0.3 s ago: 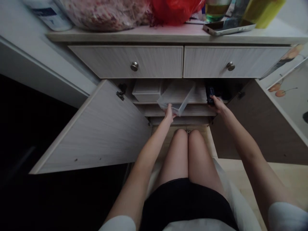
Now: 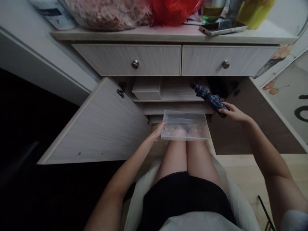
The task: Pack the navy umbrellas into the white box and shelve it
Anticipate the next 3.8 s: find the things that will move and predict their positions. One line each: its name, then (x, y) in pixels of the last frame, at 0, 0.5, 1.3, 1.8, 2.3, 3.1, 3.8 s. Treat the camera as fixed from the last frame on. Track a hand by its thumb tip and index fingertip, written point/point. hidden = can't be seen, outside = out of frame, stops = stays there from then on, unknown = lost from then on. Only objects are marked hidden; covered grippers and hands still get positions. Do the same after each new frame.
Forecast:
clear plastic drawer: (185, 126) (187, 137) (187, 138) (188, 138) (187, 138) (187, 137) hidden
blue plaid folded umbrella: (210, 99) (187, 131) (183, 130) (185, 130) (185, 130) (185, 129) hidden
dark navy plaid folded umbrella: (213, 85) (213, 85) (213, 85) (213, 85) (212, 85) (208, 92) (185, 137)
left hand: (167, 121)/(168, 123) (168, 131)/(170, 141) stops
right hand: (217, 110)/(215, 106) (200, 135)/(194, 128) (197, 131)/(195, 129) (199, 107)/(201, 106) (211, 91)/(211, 90) (205, 97)/(208, 97) (199, 139)/(191, 133)

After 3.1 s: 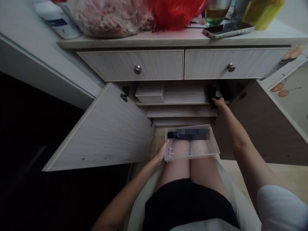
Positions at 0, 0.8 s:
dark navy plaid folded umbrella: (212, 96) (188, 143)
right hand: (209, 100)/(212, 101) (203, 145)/(194, 139)

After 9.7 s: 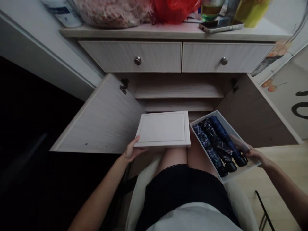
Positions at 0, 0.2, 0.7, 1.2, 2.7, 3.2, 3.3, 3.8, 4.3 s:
clear plastic drawer: hidden (217, 157) (211, 163) (206, 163) hidden hidden hidden hidden hidden
white box shell: (164, 130) (160, 136) (160, 145) (168, 149) (177, 151) (182, 111) (182, 102) (181, 89) (181, 88)
blue plaid folded umbrella: hidden (207, 165) (208, 174) (204, 173) hidden hidden hidden hidden hidden
dark navy plaid folded umbrella: hidden (212, 156) (209, 161) (206, 162) hidden hidden hidden hidden hidden
solid navy folded umbrella: hidden (218, 148) (211, 150) (207, 151) hidden hidden hidden hidden hidden
left hand: (140, 136)/(146, 135) (137, 140)/(143, 140) (136, 146)/(142, 143) (145, 147)/(149, 150) (150, 166)/(149, 151) (160, 120)/(158, 113) (163, 109)/(161, 103) (166, 91)/(164, 90) (177, 102)/(174, 94)

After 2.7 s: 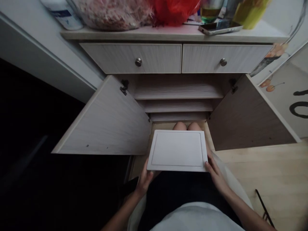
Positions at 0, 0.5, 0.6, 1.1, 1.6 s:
white box shell: (178, 151) (182, 111) (182, 102) (181, 90) (181, 88)
left hand: (151, 166)/(150, 152) (161, 121)/(158, 113) (164, 109)/(161, 104) (166, 92)/(164, 90) (177, 103)/(174, 94)
right hand: (205, 161)/(204, 152) (204, 119)/(203, 113) (203, 107)/(201, 104) (198, 91)/(197, 90) (188, 105)/(189, 95)

